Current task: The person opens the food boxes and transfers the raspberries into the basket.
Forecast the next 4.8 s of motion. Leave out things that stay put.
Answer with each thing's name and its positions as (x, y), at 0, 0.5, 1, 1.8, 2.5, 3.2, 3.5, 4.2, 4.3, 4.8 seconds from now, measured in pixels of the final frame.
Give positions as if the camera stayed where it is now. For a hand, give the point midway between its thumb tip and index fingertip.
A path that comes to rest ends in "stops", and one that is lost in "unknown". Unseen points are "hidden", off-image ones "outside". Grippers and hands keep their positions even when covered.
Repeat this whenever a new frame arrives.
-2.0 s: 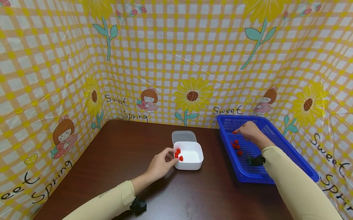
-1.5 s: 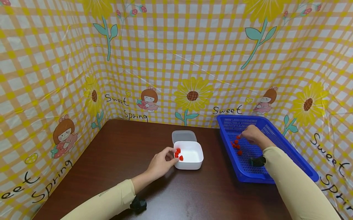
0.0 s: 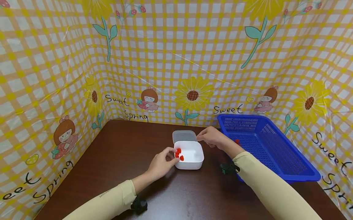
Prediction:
right hand: (205, 139) (194, 144) (190, 149) (190, 152) (191, 153) (189, 154) (189, 154) (189, 153) (189, 153) (191, 148)

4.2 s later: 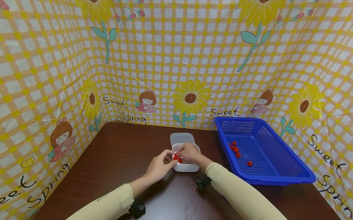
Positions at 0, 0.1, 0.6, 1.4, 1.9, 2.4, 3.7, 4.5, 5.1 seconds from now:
red raspberry: (176, 155) (176, 155) (178, 150) (199, 133) (220, 129) (233, 132) (249, 154) stops
right hand: (187, 155) (187, 155) (189, 150) (209, 133) (230, 129) (243, 133) (225, 129) (201, 140) (192, 147)

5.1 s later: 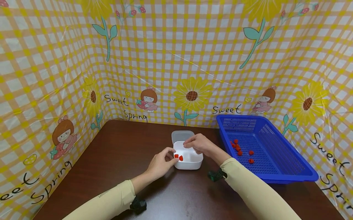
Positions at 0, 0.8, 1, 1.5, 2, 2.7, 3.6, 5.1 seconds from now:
red raspberry: (176, 156) (176, 156) (176, 156) (176, 156) (176, 156) (176, 151) (194, 136) (237, 131)
right hand: (193, 145) (186, 151) (186, 153) (186, 155) (187, 155) (187, 151) (203, 135) (246, 132)

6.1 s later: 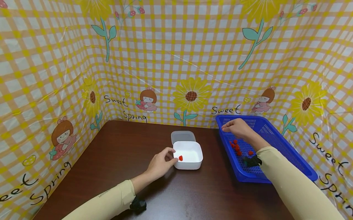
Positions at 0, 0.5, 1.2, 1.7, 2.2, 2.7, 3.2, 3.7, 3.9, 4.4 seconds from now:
red raspberry: (180, 158) (180, 158) (180, 158) (180, 158) (180, 158) (179, 158) (178, 157) (178, 154) stops
right hand: (230, 129) (212, 132) (197, 144) (193, 150) (192, 158) (192, 160) (191, 158) (190, 157) (189, 157) (190, 153)

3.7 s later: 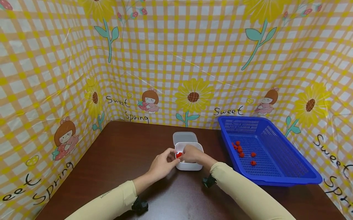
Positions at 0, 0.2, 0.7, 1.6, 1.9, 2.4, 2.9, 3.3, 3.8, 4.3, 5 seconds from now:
red raspberry: (180, 155) (180, 153) (178, 153) (179, 152) (179, 152) (180, 152) (181, 149) (184, 145) (195, 137) (213, 130) (239, 133)
right hand: (192, 158) (191, 158) (192, 154) (191, 154) (191, 155) (194, 154) (194, 152) (195, 147) (206, 138) (224, 132) (249, 135)

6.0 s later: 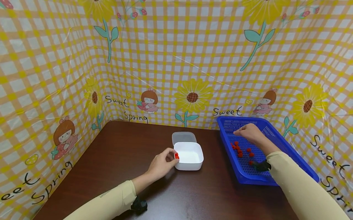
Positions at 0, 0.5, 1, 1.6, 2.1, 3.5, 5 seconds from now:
right hand: (243, 135) (225, 130) (209, 132) (196, 139) (189, 144) (186, 153) (186, 154)

